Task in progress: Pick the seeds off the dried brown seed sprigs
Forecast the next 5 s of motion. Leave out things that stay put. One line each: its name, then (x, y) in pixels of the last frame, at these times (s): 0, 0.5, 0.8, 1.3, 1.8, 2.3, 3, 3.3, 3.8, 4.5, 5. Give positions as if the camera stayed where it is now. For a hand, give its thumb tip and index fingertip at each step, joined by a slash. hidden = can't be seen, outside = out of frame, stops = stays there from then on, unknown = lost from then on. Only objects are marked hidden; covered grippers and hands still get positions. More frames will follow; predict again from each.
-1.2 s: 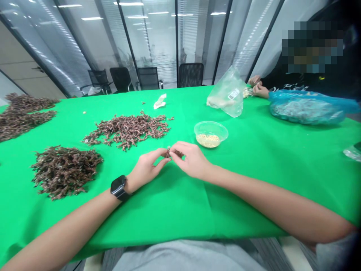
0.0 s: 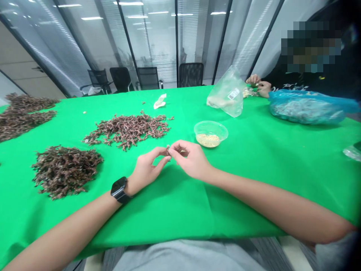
left hand: (169, 160)/(169, 153) (168, 160)/(168, 153) (170, 161)/(170, 156) (168, 161)/(169, 153) (169, 161)/(170, 156) (169, 160)/(168, 155) (168, 160)/(168, 154) (170, 161)/(170, 157) (169, 163)/(168, 156) (164, 149)/(166, 149) (165, 150)/(167, 146)

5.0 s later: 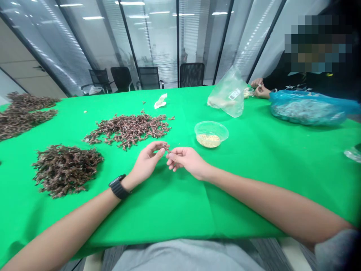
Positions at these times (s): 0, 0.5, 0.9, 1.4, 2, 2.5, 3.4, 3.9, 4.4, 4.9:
left hand: (165, 150)/(167, 146) (165, 149)/(164, 152) (169, 151)/(166, 155) (165, 150)/(165, 151) (169, 152)/(167, 155) (168, 152)/(166, 151) (167, 155)/(168, 154) (168, 155)/(167, 155) (169, 155)/(168, 158) (166, 156)/(168, 155)
right hand: (166, 155)/(169, 161) (166, 157)/(169, 162) (167, 161)/(173, 167) (171, 160)/(174, 165) (170, 160)/(175, 166) (171, 159)/(174, 163) (171, 161)/(175, 166) (172, 162)/(175, 167) (173, 163)/(176, 169) (172, 162)/(176, 166)

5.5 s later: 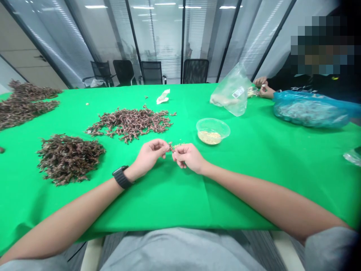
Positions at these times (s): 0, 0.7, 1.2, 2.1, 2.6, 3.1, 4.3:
left hand: (171, 147)/(168, 149) (171, 148)/(168, 152) (171, 151)/(168, 154) (173, 149)/(175, 151) (170, 150)/(170, 152) (170, 153)/(172, 151) (169, 153)/(172, 144)
right hand: (173, 156)/(177, 161) (172, 157)/(176, 162) (173, 157)/(177, 162) (171, 151)/(175, 158) (168, 152)/(174, 162) (172, 151)/(170, 151) (170, 148)/(172, 149)

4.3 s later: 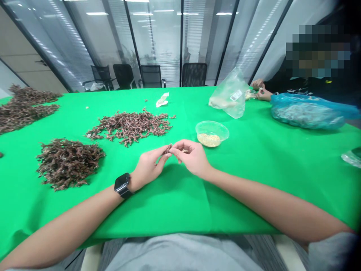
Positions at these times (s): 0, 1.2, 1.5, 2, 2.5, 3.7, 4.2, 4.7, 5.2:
right hand: (170, 151)/(172, 152) (173, 153)/(171, 154) (172, 150)/(172, 153) (171, 150)/(171, 152) (167, 152)/(173, 156) (168, 152)/(172, 155) (172, 152)/(172, 154) (167, 154)/(175, 158) (173, 158)/(172, 159)

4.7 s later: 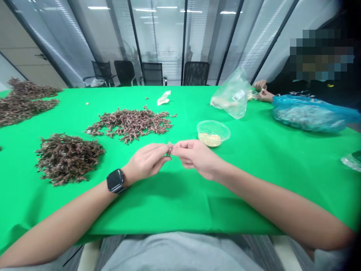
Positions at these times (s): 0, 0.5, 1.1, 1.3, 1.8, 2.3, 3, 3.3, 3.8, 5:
right hand: (169, 153)/(176, 157) (174, 157)/(173, 158) (170, 149)/(173, 151) (173, 153)/(172, 153) (169, 152)/(178, 156) (174, 156)/(171, 156) (170, 151)/(173, 152) (174, 155)/(171, 155) (168, 151)/(175, 157) (173, 152)/(172, 151)

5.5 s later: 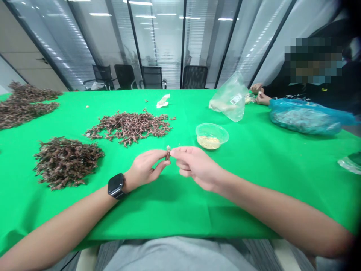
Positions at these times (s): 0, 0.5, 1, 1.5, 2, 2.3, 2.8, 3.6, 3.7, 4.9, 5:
right hand: (169, 151)/(174, 159) (173, 160)/(168, 156) (175, 159)/(171, 156) (169, 153)/(173, 157) (172, 157)/(170, 158) (170, 150)/(172, 156) (170, 156)/(170, 156) (170, 155)/(170, 155) (170, 156)/(169, 156) (167, 150)/(171, 157) (168, 149)/(171, 156)

